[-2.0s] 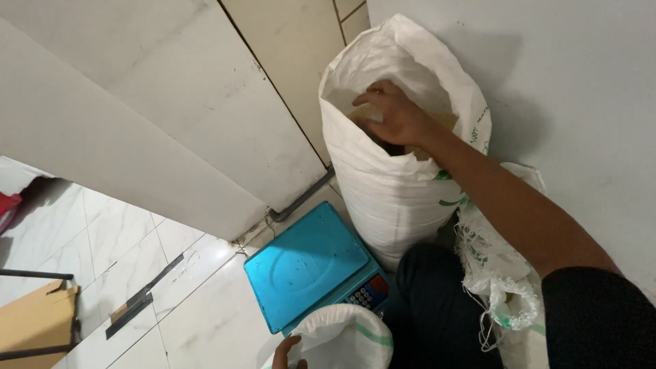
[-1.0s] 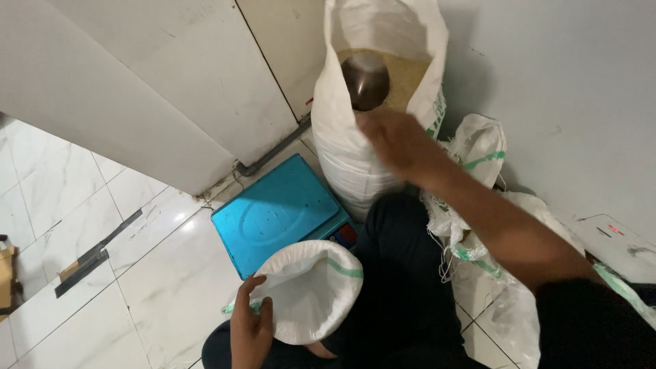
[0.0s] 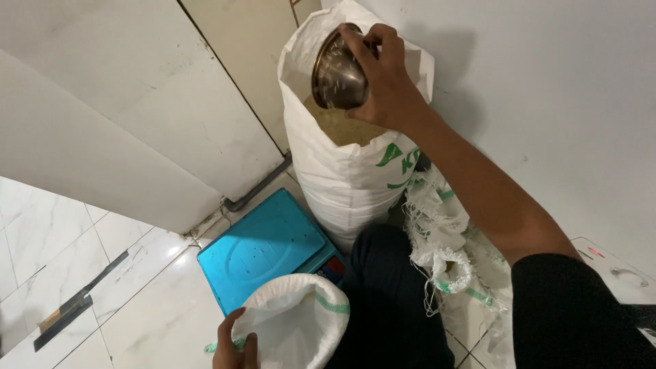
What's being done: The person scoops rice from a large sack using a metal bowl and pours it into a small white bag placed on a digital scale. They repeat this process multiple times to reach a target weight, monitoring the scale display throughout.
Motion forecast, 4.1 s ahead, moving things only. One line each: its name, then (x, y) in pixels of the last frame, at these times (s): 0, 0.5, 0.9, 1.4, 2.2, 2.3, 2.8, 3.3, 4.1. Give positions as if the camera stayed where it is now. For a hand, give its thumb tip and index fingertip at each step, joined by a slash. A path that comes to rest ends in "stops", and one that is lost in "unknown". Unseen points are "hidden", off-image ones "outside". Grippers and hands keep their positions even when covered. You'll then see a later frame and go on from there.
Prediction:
metal bowl: (341, 72) (345, 97) (355, 120) (361, 99) (334, 92) (337, 80) (348, 66) (238, 162) (240, 219)
small white bag with green stripe: (290, 323) (265, 262) (352, 243) (343, 270) (249, 328) (240, 324) (235, 276) (237, 269) (235, 260)
left hand: (249, 337)/(241, 313) (258, 261)/(264, 256) (344, 174)/(346, 171) (340, 226)/(338, 233) (224, 357)/(212, 343) (220, 354)/(199, 337) (225, 312)/(206, 297) (233, 298)/(223, 285) (236, 283)/(218, 267)
right hand: (342, 115)/(346, 32) (348, 139)/(347, 66) (330, 100)/(358, 63) (370, 78)/(365, 52) (349, 101)/(353, 78) (356, 96)/(352, 74) (365, 74)/(349, 56) (243, 171)/(240, 119) (254, 241)/(254, 207)

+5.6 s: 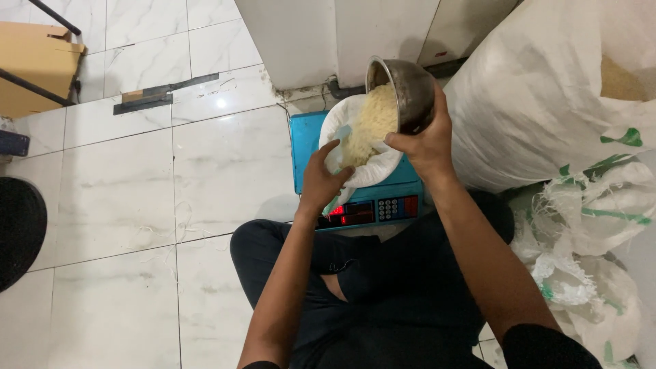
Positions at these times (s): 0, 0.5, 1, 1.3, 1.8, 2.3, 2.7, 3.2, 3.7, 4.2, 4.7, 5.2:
metal bowl: (402, 96) (364, 111) (365, 104) (417, 59) outside (588, 63) (636, 16) outside (522, 38) (408, 85) (410, 87) (413, 83)
small white bag with green stripe: (359, 144) (353, 152) (360, 151) (361, 133) (363, 139) (374, 141) (374, 142) (372, 144) (368, 137) stops
left hand: (347, 166)/(335, 142) (346, 169)/(332, 144) (338, 172)/(341, 140) (317, 149)/(343, 124) (331, 155)/(325, 126) (344, 154)/(323, 148) (347, 158)/(327, 154) (345, 163)/(331, 159) (338, 159)/(337, 155) (338, 154)/(338, 149) stops
right hand: (383, 134)/(425, 73) (365, 153)/(382, 78) (376, 125)/(385, 77) (412, 104)/(434, 54) outside (605, 5)/(609, 27) outside/(620, 3) outside unknown

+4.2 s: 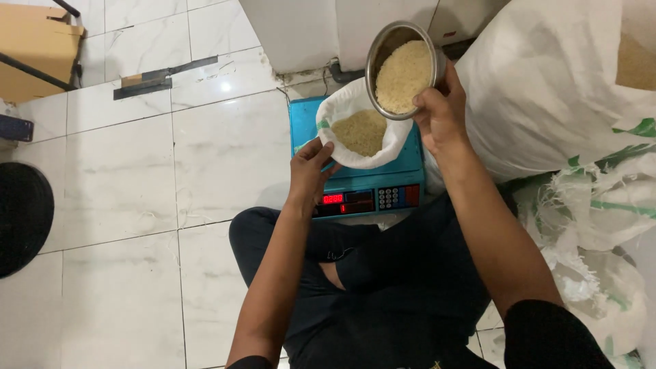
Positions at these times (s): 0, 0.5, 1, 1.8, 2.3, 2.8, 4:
metal bowl: (405, 70) (407, 72) (410, 67) (406, 70) (376, 82) (388, 95) (638, 59)
left hand: (332, 143)/(333, 137) (336, 144)/(337, 137) (337, 145)/(338, 136) (336, 145)/(337, 137) (337, 144)/(337, 137) (334, 142)/(335, 137) (318, 138)/(323, 139)
right hand: (418, 98)/(425, 57) (414, 101)/(432, 47) (418, 99)/(437, 39) (410, 102)/(439, 37) (381, 128)/(400, 45) (391, 106)/(411, 68) outside

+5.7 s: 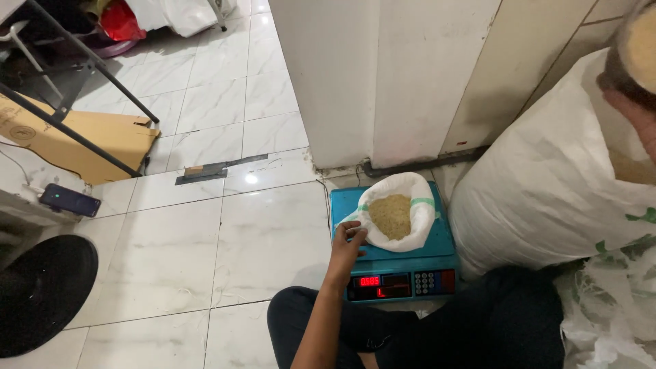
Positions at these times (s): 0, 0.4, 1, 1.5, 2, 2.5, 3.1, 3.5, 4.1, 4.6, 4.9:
metal bowl: (636, 56) (468, 146) (443, 163) (439, 176) (438, 174) (440, 173) (440, 173) (440, 172) (439, 170) (420, 180) (455, 163)
left hand: (363, 228)/(360, 224) (372, 224)/(374, 224) (377, 226)/(375, 222) (379, 225)/(380, 220) stops
right hand: (642, 80)/(635, 50) (502, 171)/(469, 121) (453, 197)/(456, 154) (442, 205)/(455, 168) (437, 202)/(454, 163) (437, 202)/(458, 156) (435, 202)/(461, 154) (436, 200)/(464, 153) (436, 200)/(461, 152) (419, 216)/(439, 157) (434, 197)/(475, 148)

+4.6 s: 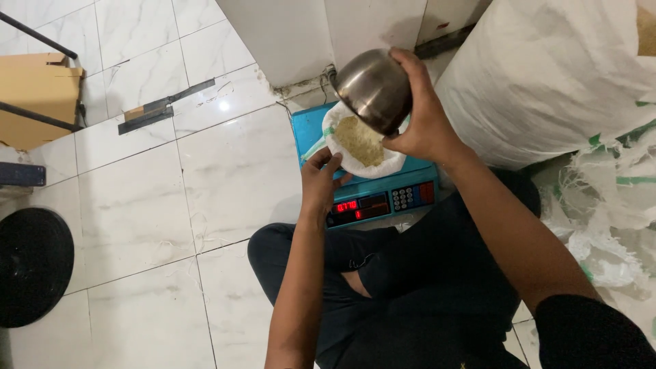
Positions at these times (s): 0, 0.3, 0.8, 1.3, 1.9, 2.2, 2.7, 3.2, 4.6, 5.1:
metal bowl: (373, 91) (417, 60) (412, 71) outside outside outside outside outside (395, 74) (389, 79)
left hand: (339, 153)/(342, 149) (338, 151)/(341, 148) (328, 143)/(337, 144) (540, 142)/(609, 76) (547, 141)/(616, 98) (556, 155)/(629, 98) (332, 183)/(321, 163) (322, 180)/(323, 178) (352, 159)/(346, 155) (353, 160)/(348, 155)
right hand: (377, 139)/(393, 55) (395, 110)/(443, 33) (410, 109)/(436, 44) outside outside outside outside outside (397, 108)/(410, 61) (394, 111)/(406, 65)

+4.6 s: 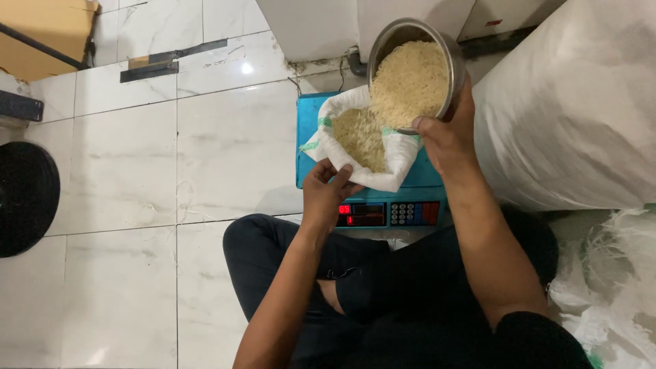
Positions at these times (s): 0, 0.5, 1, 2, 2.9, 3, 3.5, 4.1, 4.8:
metal bowl: (415, 76) (407, 81) (402, 85) (396, 87) (393, 89) (392, 89) (389, 91) (372, 107) (401, 90)
small white bag with green stripe: (364, 141) (361, 143) (361, 144) (361, 147) (362, 147) (362, 147) (362, 148) (360, 154) (363, 147)
left hand: (348, 165)/(343, 159) (348, 168)/(345, 160) (349, 168)/(346, 161) (338, 163)/(332, 164) (333, 160)/(328, 159) (332, 161)/(328, 159) (330, 162)/(326, 159) (327, 149)/(319, 146) (329, 119)/(331, 142)
right hand: (409, 119)/(438, 63) (405, 123)/(432, 67) (396, 126)/(431, 62) (388, 130)/(430, 61) (389, 131)/(427, 60) (388, 131)/(426, 58) (385, 132)/(419, 61) (379, 154)/(394, 69) (402, 104)/(422, 93)

